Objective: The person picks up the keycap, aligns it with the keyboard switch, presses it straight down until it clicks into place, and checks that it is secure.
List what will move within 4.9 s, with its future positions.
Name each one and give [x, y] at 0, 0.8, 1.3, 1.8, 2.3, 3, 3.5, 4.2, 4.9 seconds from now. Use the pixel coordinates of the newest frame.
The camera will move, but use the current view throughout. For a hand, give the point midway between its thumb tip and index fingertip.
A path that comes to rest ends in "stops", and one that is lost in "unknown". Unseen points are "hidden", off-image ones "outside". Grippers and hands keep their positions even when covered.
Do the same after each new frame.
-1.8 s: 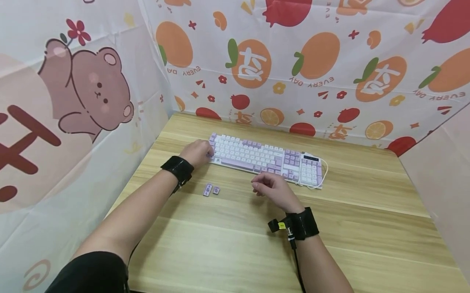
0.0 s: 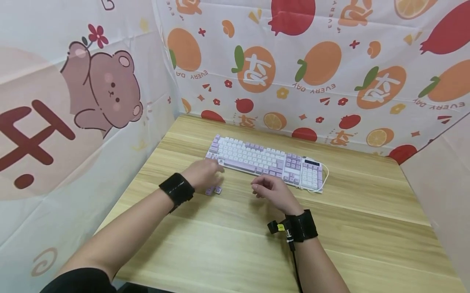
small purple keycap: [218, 190] [232, 184] [254, 176] [265, 174] [264, 174] [264, 177] hidden hidden hidden
left hand: [208, 178] [224, 188] [243, 173] [253, 168] [253, 171] [255, 177] [246, 183] [210, 161] [211, 160]
right hand: [240, 186] [241, 186] [245, 178] [252, 175] [251, 176] [250, 180] [242, 188] [246, 184] [246, 184]

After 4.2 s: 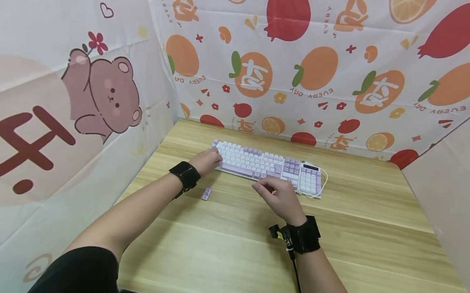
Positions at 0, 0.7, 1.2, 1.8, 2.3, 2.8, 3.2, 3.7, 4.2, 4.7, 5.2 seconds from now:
long purple keycap: [206, 194] [206, 194] [206, 194] [206, 194] [216, 193] [247, 188] [254, 180] [253, 182] [253, 184] [237, 185] hidden
left hand: [207, 165] [209, 164] [210, 167] [204, 179] [206, 197] [236, 190] [244, 180] [245, 174] [248, 186] [231, 188] [208, 170]
right hand: [242, 188] [242, 188] [238, 190] [240, 191] [240, 191] [244, 187] [245, 182] [245, 182] [247, 188] [231, 189] [220, 183]

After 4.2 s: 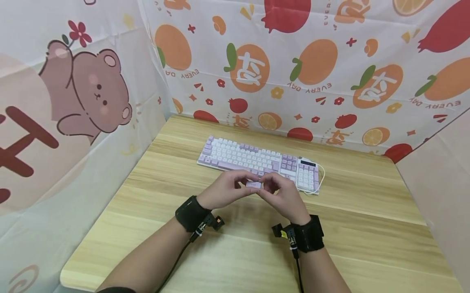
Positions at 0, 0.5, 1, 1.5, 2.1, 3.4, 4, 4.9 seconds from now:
long purple keycap: [253, 186] [236, 186] hidden hidden hidden hidden hidden hidden
left hand: [247, 186] [229, 188] [204, 170] [195, 154] [193, 156] [196, 166] [195, 167] [198, 160]
right hand: [245, 188] [229, 189] [217, 182] [223, 181] [223, 183] [223, 184] [222, 184] [245, 175]

